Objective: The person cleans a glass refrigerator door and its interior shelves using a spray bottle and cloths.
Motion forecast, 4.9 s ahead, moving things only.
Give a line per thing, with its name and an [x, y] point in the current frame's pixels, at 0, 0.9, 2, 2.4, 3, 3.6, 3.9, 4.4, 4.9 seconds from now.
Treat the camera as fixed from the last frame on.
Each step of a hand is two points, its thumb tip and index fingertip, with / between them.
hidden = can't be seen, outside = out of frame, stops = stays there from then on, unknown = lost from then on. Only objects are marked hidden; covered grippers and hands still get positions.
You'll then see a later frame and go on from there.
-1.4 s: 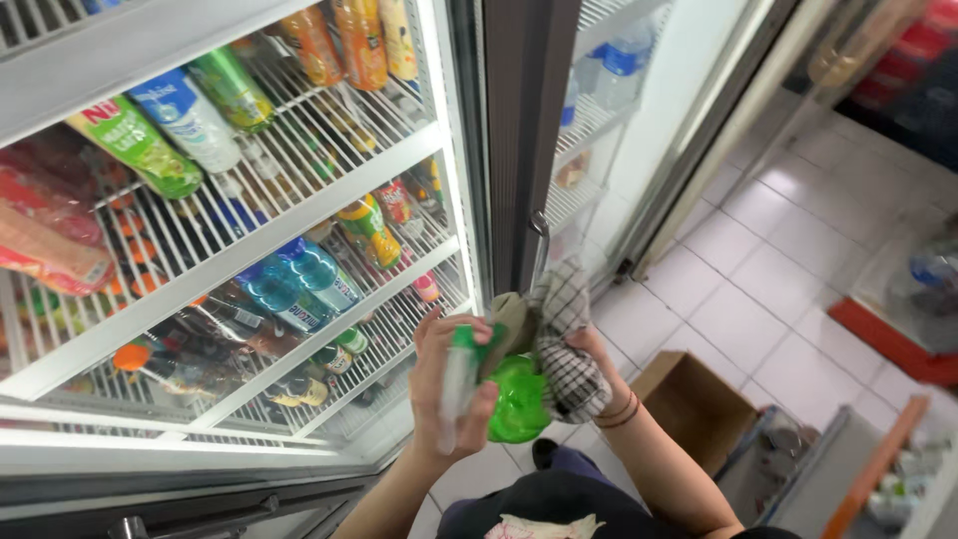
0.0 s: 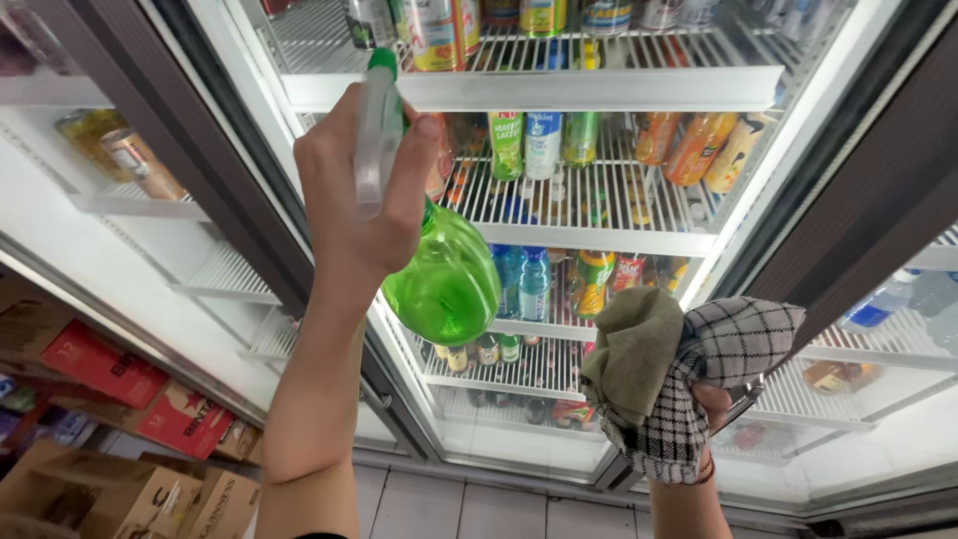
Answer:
green spray bottle: [434, 262] [531, 423] [445, 462] [420, 422] [439, 430] [375, 418] [361, 433] outside outside
olive green cloth: [632, 352] [696, 452] [681, 476] [630, 429] [572, 425] [537, 434] [535, 460] outside outside
black and white checkered cloth: [704, 374] [757, 487] [736, 509] [678, 443] [617, 427] [583, 433] [581, 476] outside outside
left hand: [433, 123]/[418, 134] [619, 430]/[615, 396] [539, 500]/[536, 464] [463, 443]/[451, 419] [464, 434]/[468, 441] [419, 428]/[424, 440] [428, 462]/[434, 465] outside outside
right hand: [682, 366]/[652, 334] [748, 474]/[717, 428] [733, 495]/[704, 452] [680, 449]/[650, 419] [619, 431]/[597, 408] [579, 438]/[568, 408] [575, 486]/[573, 448] outside outside

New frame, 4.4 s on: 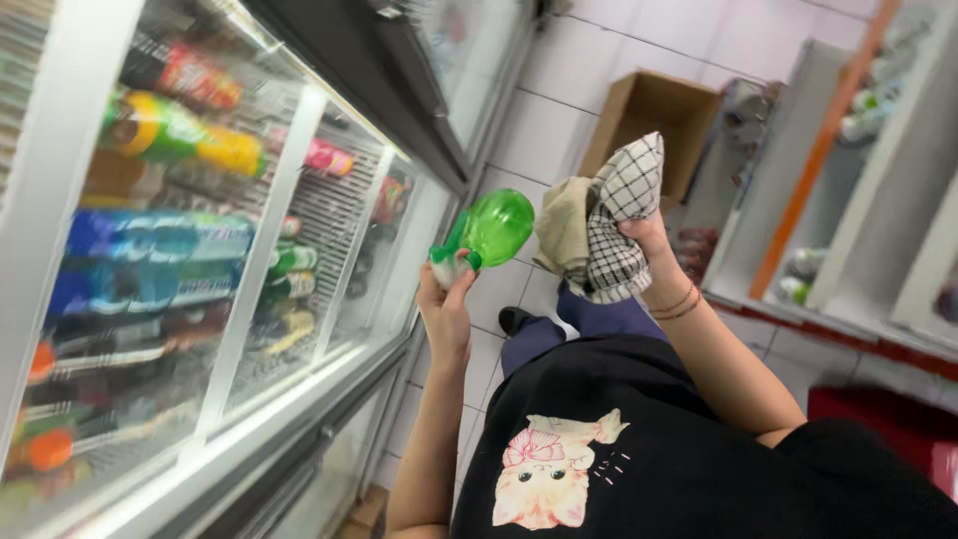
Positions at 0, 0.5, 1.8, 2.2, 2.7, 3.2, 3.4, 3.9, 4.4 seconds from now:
green spray bottle: [488, 235] [676, 261] [735, 264] [734, 281] [734, 281] [734, 281] [734, 281] hidden hidden
olive green cloth: [563, 228] [628, 310] [670, 331] [672, 327] [673, 321] [585, 307] [499, 292] [338, 314] hidden
black and white checkered cloth: [621, 217] [678, 328] [696, 364] [700, 359] [702, 357] [627, 341] [556, 312] [395, 312] outside
left hand: [461, 265]/[456, 251] [572, 278]/[582, 264] [666, 274]/[659, 266] [657, 293]/[650, 275] [652, 288]/[665, 284] [562, 272]/[583, 276] [440, 259]/[482, 265] [330, 343]/[327, 275] unknown
right hand: [625, 223]/[607, 178] [677, 331]/[676, 288] [698, 365]/[706, 342] [705, 361]/[709, 338] [704, 362]/[713, 333] [638, 344]/[635, 298] [567, 317]/[556, 276] [398, 321]/[352, 250] outside

